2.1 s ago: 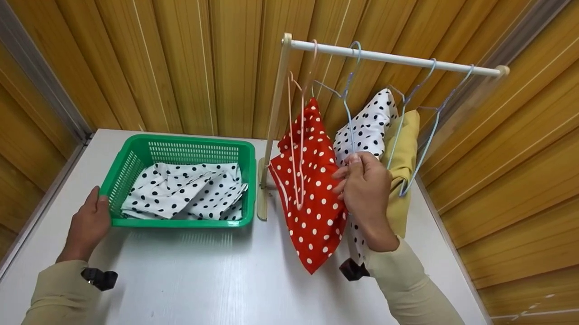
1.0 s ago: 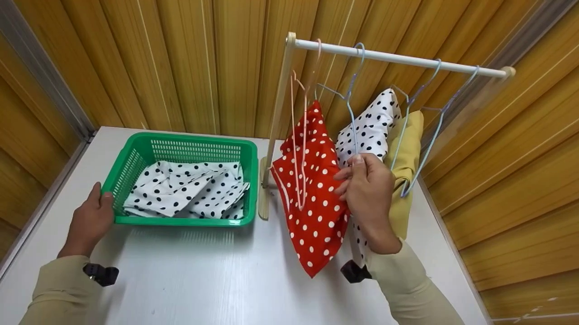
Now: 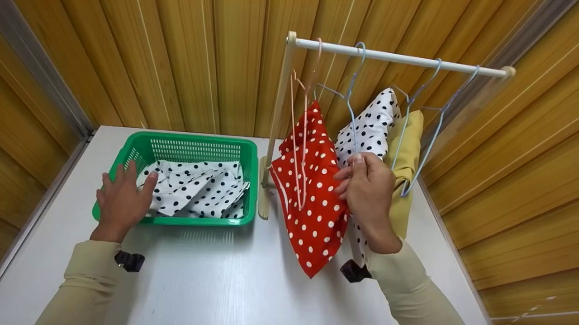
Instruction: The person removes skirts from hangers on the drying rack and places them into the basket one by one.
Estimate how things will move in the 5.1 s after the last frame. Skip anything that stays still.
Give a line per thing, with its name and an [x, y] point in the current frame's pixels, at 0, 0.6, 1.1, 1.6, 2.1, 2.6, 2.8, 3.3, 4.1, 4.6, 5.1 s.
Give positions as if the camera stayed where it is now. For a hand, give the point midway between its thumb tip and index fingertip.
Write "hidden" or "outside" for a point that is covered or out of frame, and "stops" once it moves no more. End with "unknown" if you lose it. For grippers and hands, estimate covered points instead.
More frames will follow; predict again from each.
red polka-dot skirt: [312, 192] [313, 192] [312, 192] [313, 192] [312, 192] [312, 189] [311, 188] [301, 188] [297, 190] [295, 188] [291, 186]
blue wire hanger: [352, 118] [352, 118] [352, 118] [351, 118] [351, 117] [352, 117] [350, 116] [350, 115] [359, 115] [366, 114] [370, 114]
left hand: [147, 170] [189, 163] [219, 164] [246, 168] [267, 167] [283, 177] [286, 182] [280, 177] [271, 185] [261, 185] [252, 184]
right hand: [355, 162] [355, 162] [354, 162] [353, 161] [354, 161] [353, 160] [353, 159] [353, 158] [363, 155] [373, 150] [377, 149]

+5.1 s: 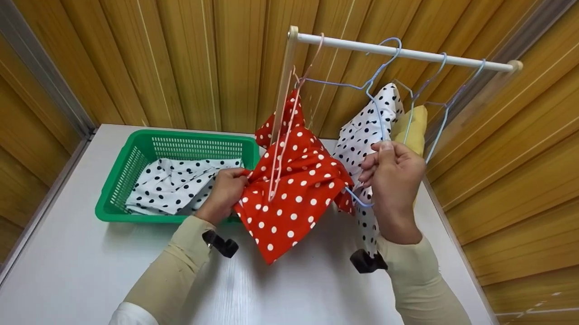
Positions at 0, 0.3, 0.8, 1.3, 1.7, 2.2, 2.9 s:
red polka-dot skirt: [294, 183] [296, 182] [292, 182] [291, 180] [290, 177] [290, 171] [294, 169]
blue wire hanger: [374, 110] [377, 110] [381, 111] [384, 113] [386, 114] [388, 114] [381, 114]
left hand: [255, 181] [257, 182] [249, 183] [243, 182] [238, 181] [232, 176] [219, 163]
right hand: [381, 146] [385, 145] [389, 146] [394, 146] [397, 147] [400, 149] [390, 155]

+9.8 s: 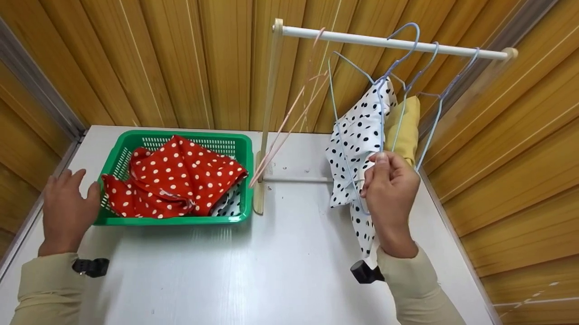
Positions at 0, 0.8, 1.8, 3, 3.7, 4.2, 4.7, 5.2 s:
blue wire hanger: [365, 109] [368, 107] [369, 103] [364, 109] [359, 111] [351, 111] stops
right hand: [379, 160] [381, 156] [380, 146] [378, 145] [370, 146] [360, 145] [352, 144] [348, 146]

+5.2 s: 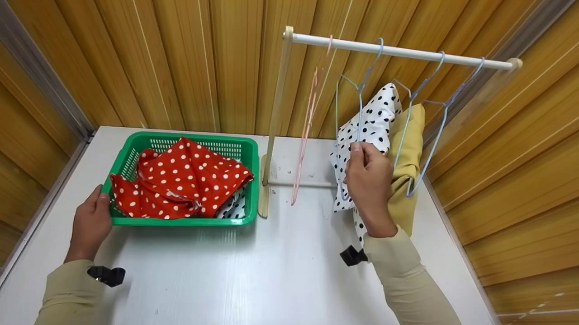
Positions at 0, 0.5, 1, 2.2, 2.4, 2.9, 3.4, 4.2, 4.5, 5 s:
right hand: [355, 151] [357, 149] [353, 148] [349, 148] [352, 149] [359, 151] [377, 150] [385, 152] stops

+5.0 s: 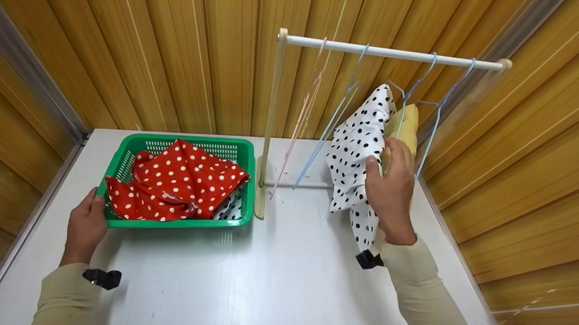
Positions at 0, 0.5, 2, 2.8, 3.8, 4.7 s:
white skirt with black dots: [358, 158] [358, 158] [359, 164] [355, 164] [349, 166] [346, 172]
right hand: [383, 151] [395, 150] [398, 155] [395, 154] [394, 161] [392, 171]

